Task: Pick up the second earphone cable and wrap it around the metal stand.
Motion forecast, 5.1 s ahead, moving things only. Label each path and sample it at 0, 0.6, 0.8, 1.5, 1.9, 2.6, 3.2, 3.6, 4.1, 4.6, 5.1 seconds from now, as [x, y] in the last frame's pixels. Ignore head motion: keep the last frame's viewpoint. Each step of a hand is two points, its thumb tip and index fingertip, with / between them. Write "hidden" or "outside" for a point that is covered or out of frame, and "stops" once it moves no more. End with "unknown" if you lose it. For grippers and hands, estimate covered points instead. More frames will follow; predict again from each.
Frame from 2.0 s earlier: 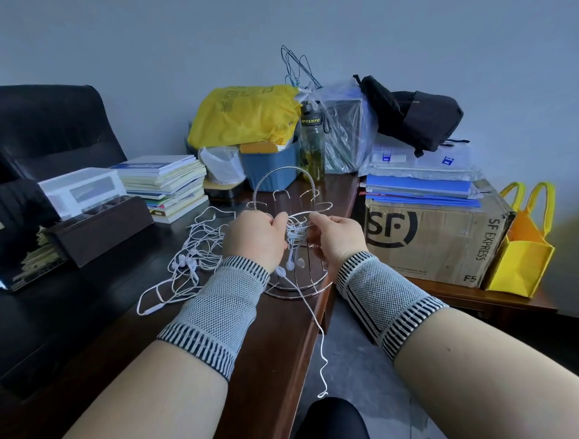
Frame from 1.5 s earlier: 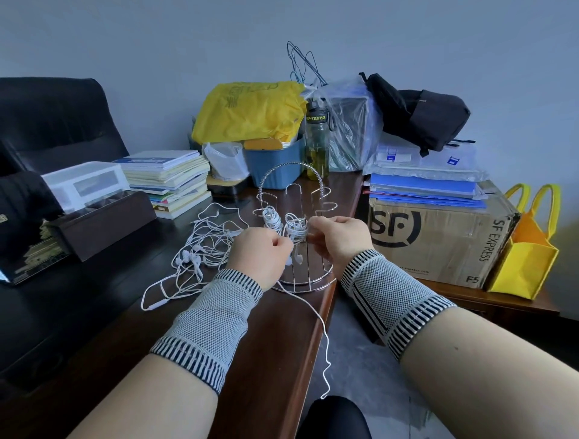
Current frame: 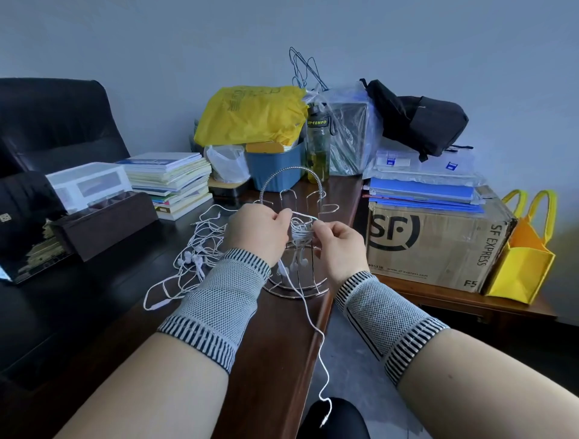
left hand: [281, 206]/[280, 238] [288, 244]/[283, 265] [298, 257]/[288, 266] [268, 235]/[270, 239] [283, 198]/[294, 217] [281, 223]/[276, 248] [295, 250]/[292, 274] [301, 247]/[291, 265] [288, 214]/[290, 234] [282, 229]/[286, 252] [285, 242]/[279, 266]
right hand: [315, 222]/[311, 235] [310, 229]/[317, 232] [310, 248]/[298, 239] [307, 233]/[308, 241] [315, 224]/[312, 232] [322, 218]/[325, 235] [314, 233]/[315, 233] [292, 247]/[295, 241] [316, 223]/[311, 233] [320, 217]/[322, 236] [318, 231]/[315, 228]

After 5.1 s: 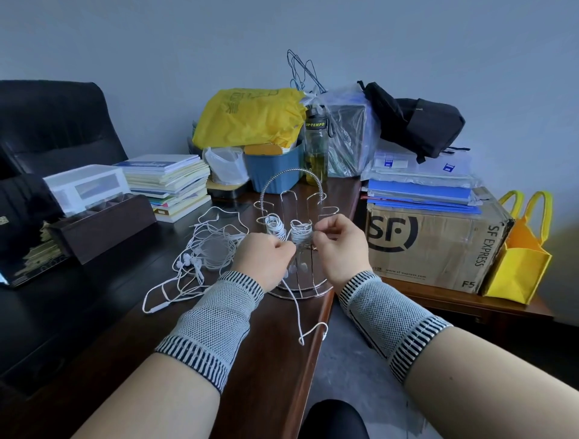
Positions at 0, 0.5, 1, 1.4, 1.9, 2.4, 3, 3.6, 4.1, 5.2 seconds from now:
left hand: [284, 244]/[278, 268] [296, 250]/[292, 260] [287, 220]/[293, 235] [285, 210]/[284, 241] [284, 214]/[274, 238] [288, 236]/[275, 262] [276, 229]/[285, 243] [269, 236]/[274, 245] stops
right hand: [317, 233]/[314, 230] [301, 249]/[292, 240] [307, 231]/[307, 235] [315, 214]/[316, 231] [313, 215]/[313, 233] [314, 232]/[316, 233] [308, 237]/[310, 236] [304, 261]/[303, 262] [298, 255]/[298, 267] [303, 259]/[312, 247]

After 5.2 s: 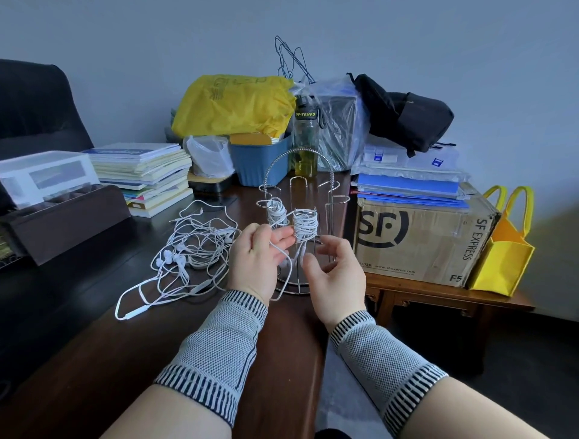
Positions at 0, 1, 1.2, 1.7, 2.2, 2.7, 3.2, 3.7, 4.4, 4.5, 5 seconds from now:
left hand: [266, 227]/[276, 234] [265, 225]/[278, 234] [262, 222]/[275, 235] [277, 231]/[283, 253] [278, 236]/[294, 242] [272, 238]/[291, 243] [294, 243]/[291, 261] [293, 225]/[293, 243] [300, 182]/[286, 199] [297, 186]/[291, 191] [285, 213]/[285, 219]
right hand: [305, 252]/[316, 239] [323, 251]/[317, 254] [319, 251]/[319, 271] [320, 257]/[317, 277] [296, 254]/[317, 256] [289, 248]/[291, 255] [309, 253]/[313, 252] [305, 232]/[305, 230] [319, 212]/[313, 225] [320, 207]/[314, 227] [321, 205]/[321, 226]

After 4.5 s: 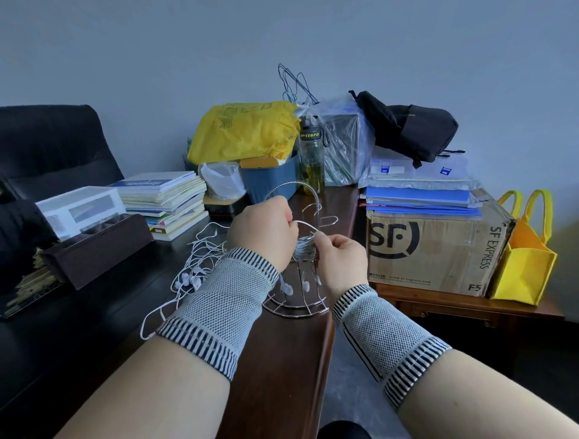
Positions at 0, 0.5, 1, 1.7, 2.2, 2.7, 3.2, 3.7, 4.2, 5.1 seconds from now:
white wired earphones: [305, 246] [304, 252] [302, 252] [299, 251] [296, 251] [290, 253] [298, 254] [302, 253] [303, 254] [300, 258]
left hand: [293, 215]/[288, 219] [283, 240]/[284, 245] [287, 258]/[296, 256] [269, 252]/[276, 261] [276, 258]/[276, 267] [269, 245]/[271, 257] [284, 255]/[291, 258] [287, 215]/[286, 244] [287, 242]/[285, 248] [302, 276]/[304, 282]
right hand: [317, 232]/[312, 250] [318, 230]/[318, 249] [315, 255]/[314, 252] [304, 241]/[307, 237] [302, 238]/[303, 243] [299, 244]/[304, 247] [295, 259]/[296, 260] [311, 241]/[310, 254] [314, 230]/[322, 250] [302, 277]/[296, 266]

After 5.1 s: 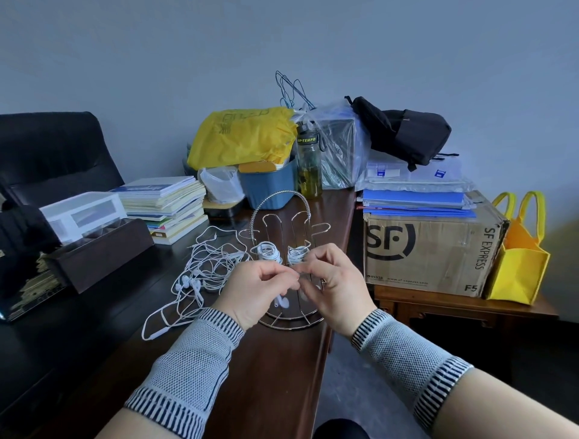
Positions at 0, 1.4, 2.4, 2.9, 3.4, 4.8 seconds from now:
left hand: [298, 276]/[301, 282] [287, 254]/[286, 243] [285, 255]/[281, 243] [288, 253]/[282, 244] [290, 255]/[286, 247] [287, 254]/[283, 243]
right hand: [299, 277]/[292, 267] [298, 245]/[301, 249] [298, 272]/[295, 274] [298, 272]/[294, 278] [299, 261]/[300, 263] [296, 267]/[295, 275]

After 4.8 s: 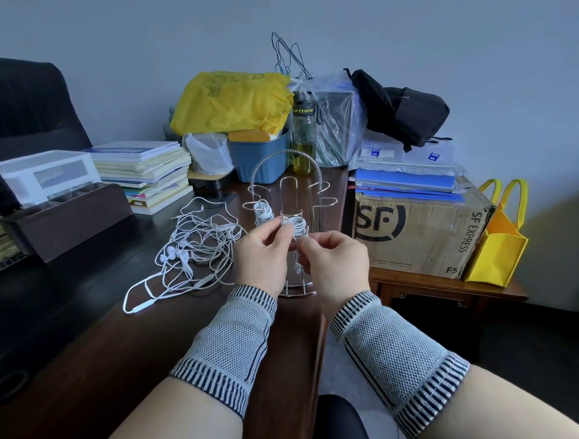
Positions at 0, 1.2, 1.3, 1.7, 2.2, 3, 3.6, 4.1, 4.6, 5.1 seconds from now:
left hand: [290, 223]/[285, 212] [287, 220]/[292, 223] [287, 221]/[293, 225] [287, 221]/[292, 224] [287, 220]/[288, 220] [292, 220]/[295, 225] [296, 219]/[304, 223] [291, 221]/[295, 220] [292, 222]/[297, 222] [286, 221]/[301, 224]
right hand: [299, 238]/[299, 246] [298, 237]/[301, 242] [301, 235]/[303, 243] [301, 237]/[302, 243] [298, 230]/[301, 238] [302, 228]/[303, 236] [309, 227]/[299, 220] [298, 227]/[293, 218] [298, 223]/[297, 226] [306, 219]/[304, 220]

